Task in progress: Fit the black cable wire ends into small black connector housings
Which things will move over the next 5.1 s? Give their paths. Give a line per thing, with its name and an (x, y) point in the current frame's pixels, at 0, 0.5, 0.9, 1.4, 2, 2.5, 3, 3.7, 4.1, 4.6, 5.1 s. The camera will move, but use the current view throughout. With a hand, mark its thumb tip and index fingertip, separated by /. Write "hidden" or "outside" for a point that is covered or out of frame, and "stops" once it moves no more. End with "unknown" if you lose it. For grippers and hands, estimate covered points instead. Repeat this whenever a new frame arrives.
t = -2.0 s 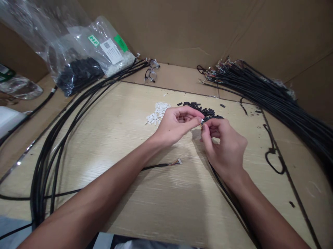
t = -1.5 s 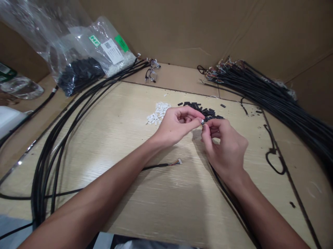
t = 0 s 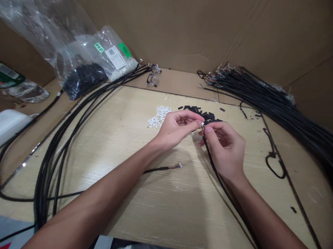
left hand: (206, 123)/(203, 123) (205, 123)/(203, 123) (203, 123)/(203, 122) (203, 124)/(202, 123) (201, 126)/(201, 124) (200, 126)/(201, 126) (201, 128)/(201, 128) (204, 123)/(203, 124) (204, 124)/(204, 124) (203, 125)/(204, 125) (202, 127)/(203, 127)

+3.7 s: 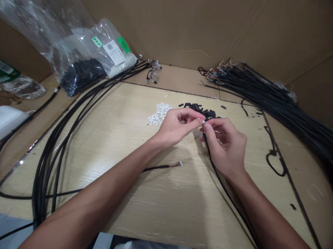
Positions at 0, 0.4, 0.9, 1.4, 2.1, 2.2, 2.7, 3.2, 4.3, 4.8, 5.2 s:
black cable with coloured wire ends: (217, 174) (218, 173) (219, 174) (218, 175) (218, 172) (219, 171) (220, 171) (219, 173) (224, 182) (222, 183) (218, 173)

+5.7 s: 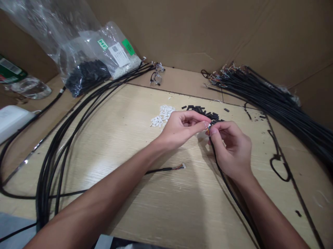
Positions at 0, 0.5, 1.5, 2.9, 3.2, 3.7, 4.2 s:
left hand: (212, 125)/(210, 124) (214, 126)/(213, 125) (214, 127)/(209, 129) (212, 124)/(207, 128) (219, 125)/(207, 128) (210, 124)/(206, 129) (208, 125)/(204, 129)
right hand: (209, 130)/(209, 132) (213, 130)/(213, 131) (216, 127)/(217, 130) (213, 127)/(215, 132) (212, 127)/(209, 133) (211, 127)/(211, 132) (212, 129)/(212, 134)

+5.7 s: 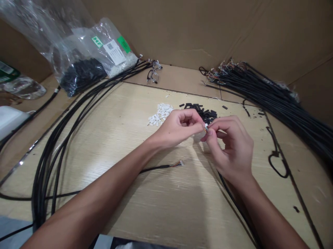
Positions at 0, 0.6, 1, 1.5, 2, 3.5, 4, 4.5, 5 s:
black cable with coloured wire ends: (221, 176) (219, 176) (221, 177) (221, 178) (223, 174) (226, 171) stops
small white connector housing: (206, 126) (206, 126) (205, 128) (208, 127) (204, 118) (208, 115) (206, 117) (205, 119) (205, 120)
left hand: (205, 128)/(200, 130) (206, 129)/(200, 131) (204, 130)/(201, 131) (206, 128)/(201, 131) (203, 116)/(199, 122) (212, 119)/(202, 122) (210, 121)/(203, 122) (211, 117)/(204, 118) (211, 122)/(207, 118)
right hand: (207, 131)/(207, 135) (206, 131)/(207, 135) (207, 132)/(207, 135) (207, 131)/(208, 134) (210, 122)/(210, 124) (207, 124)/(207, 123) (206, 125)/(205, 125) (205, 126)/(206, 124) (208, 122)/(208, 123)

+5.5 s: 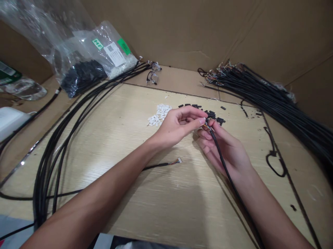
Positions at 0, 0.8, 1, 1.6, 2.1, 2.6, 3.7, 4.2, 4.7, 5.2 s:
black cable with coloured wire ends: (227, 172) (224, 172) (223, 176) (227, 189) (229, 190) (221, 174) (225, 172) (226, 175) (228, 185) (228, 188)
left hand: (212, 121)/(207, 120) (219, 123)/(202, 130) (218, 123)/(201, 130) (207, 123)/(202, 126) (211, 126)/(204, 126) (209, 121)/(206, 123) (209, 122)/(204, 125) (209, 120)/(204, 131) (207, 122)/(201, 132) (206, 123)/(200, 131)
right hand: (212, 121)/(209, 123) (209, 122)/(210, 128) (210, 124)/(210, 131) (208, 128)/(206, 132) (209, 128)/(206, 132) (204, 124)/(204, 129) (207, 122)/(210, 129) (212, 124)/(212, 128) (211, 128)/(209, 130) (210, 129)/(208, 131)

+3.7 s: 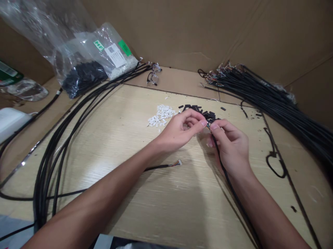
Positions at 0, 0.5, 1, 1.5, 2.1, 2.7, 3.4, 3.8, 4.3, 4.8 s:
black cable with coloured wire ends: (225, 173) (226, 175) (228, 186) (228, 189) (227, 193) (220, 174) (222, 180) (220, 180) stops
left hand: (209, 123)/(204, 125) (209, 121)/(204, 132) (208, 123)/(201, 133) (206, 124)/(200, 132) (202, 126)/(197, 132) (205, 122)/(195, 129) (208, 126)/(198, 131) (213, 126)/(199, 132) (211, 127)/(201, 131) (205, 132)/(198, 133)
right hand: (207, 122)/(210, 130) (212, 125)/(212, 128) (211, 129)/(209, 131) (210, 129)/(208, 132) (208, 130)/(202, 132) (206, 126)/(204, 131) (206, 130)/(207, 134) (207, 129)/(207, 134) (211, 128)/(211, 132) (208, 131)/(209, 135)

